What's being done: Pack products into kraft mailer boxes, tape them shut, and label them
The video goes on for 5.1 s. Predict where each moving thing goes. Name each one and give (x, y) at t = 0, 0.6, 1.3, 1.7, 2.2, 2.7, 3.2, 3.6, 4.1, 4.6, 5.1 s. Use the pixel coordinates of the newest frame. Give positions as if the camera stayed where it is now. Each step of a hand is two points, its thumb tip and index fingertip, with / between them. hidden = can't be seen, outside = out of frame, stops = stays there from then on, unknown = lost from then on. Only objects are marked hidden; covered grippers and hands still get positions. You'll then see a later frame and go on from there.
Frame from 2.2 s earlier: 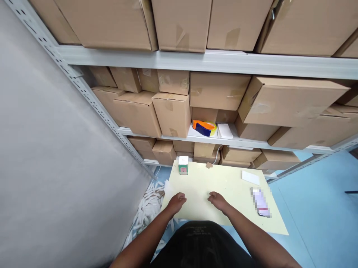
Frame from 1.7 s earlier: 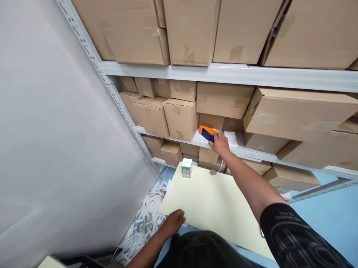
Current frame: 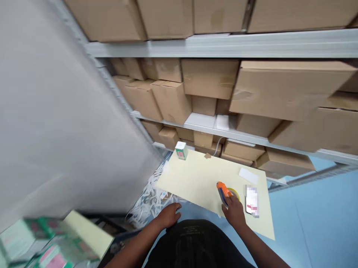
left hand: (180, 215)/(182, 211) (138, 264)/(142, 253) outside outside outside outside unknown
right hand: (224, 205)/(222, 198) (184, 213)/(185, 210) (113, 245)/(121, 239) (80, 252)/(90, 247) outside outside outside outside outside outside unknown

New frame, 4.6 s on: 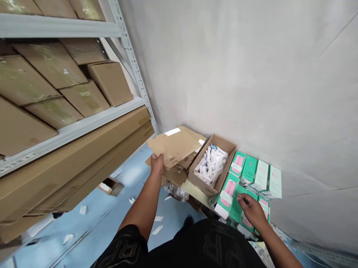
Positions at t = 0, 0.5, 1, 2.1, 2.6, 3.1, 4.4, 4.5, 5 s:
kraft mailer box: (176, 146) (201, 162) (259, 192) hidden hidden outside hidden hidden hidden
left hand: (163, 152)/(160, 149) (174, 160)/(175, 153) (226, 175)/(229, 165) unknown
right hand: (238, 198)/(237, 199) (237, 171)/(233, 168) (293, 223)/(294, 216) unknown

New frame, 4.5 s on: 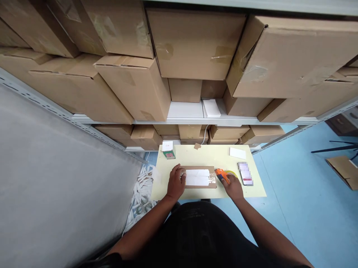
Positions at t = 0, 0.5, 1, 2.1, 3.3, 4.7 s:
orange and blue tape dispenser: (225, 176) (226, 175) (214, 170) (197, 176) (201, 178) (211, 174)
kraft mailer box: (199, 177) (198, 177) (197, 178) (195, 185) (195, 187) (204, 181)
left hand: (184, 174)/(185, 171) (184, 174)/(185, 171) (186, 178)/(190, 176) (179, 168)/(182, 174) (165, 174)/(168, 177) (197, 190)/(190, 166)
right hand: (221, 178)/(222, 176) (227, 180)/(228, 181) (212, 169)/(221, 176) (192, 176)/(202, 179) (195, 177)/(205, 179) (207, 174)/(218, 175)

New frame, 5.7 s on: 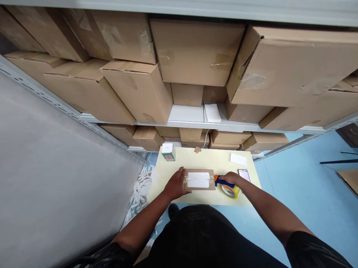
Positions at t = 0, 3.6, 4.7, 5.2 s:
orange and blue tape dispenser: (226, 185) (230, 193) stops
kraft mailer box: (199, 179) (198, 188) (201, 186) (174, 231)
left hand: (190, 192)/(185, 169) (183, 197)/(184, 179) (181, 195)/(180, 189) (151, 265)/(149, 252)
right hand: (220, 176)/(227, 182) (215, 196)/(217, 183) (219, 179)/(218, 179) (191, 204)/(188, 193)

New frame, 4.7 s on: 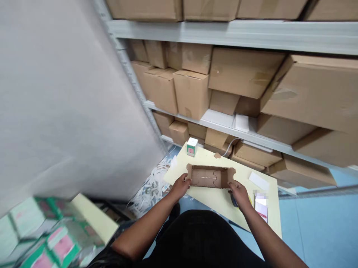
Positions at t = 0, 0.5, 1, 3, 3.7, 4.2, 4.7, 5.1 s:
kraft mailer box: (210, 177) (179, 195) outside outside outside outside hidden outside
left hand: (191, 179)/(191, 175) (156, 211)/(155, 205) outside outside unknown
right hand: (229, 182)/(227, 183) (197, 187)/(197, 179) (99, 258)/(110, 246) outside outside outside outside outside

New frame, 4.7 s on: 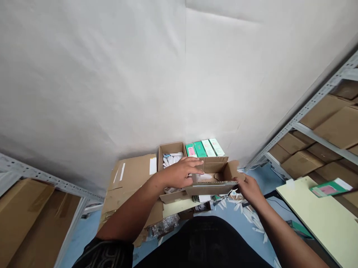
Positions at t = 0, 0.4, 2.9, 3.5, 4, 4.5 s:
kraft mailer box: (211, 176) (262, 178) outside outside outside outside
green and white product box: (331, 188) (331, 188) (337, 168) outside (355, 213) (357, 211)
left hand: (194, 181)/(206, 175) (232, 171)/(231, 159) (336, 160)/(327, 157) outside/(357, 192) (342, 197)/(339, 199) (335, 192)/(325, 189)
right hand: (234, 178)/(234, 182) (281, 189)/(278, 193) outside outside outside outside

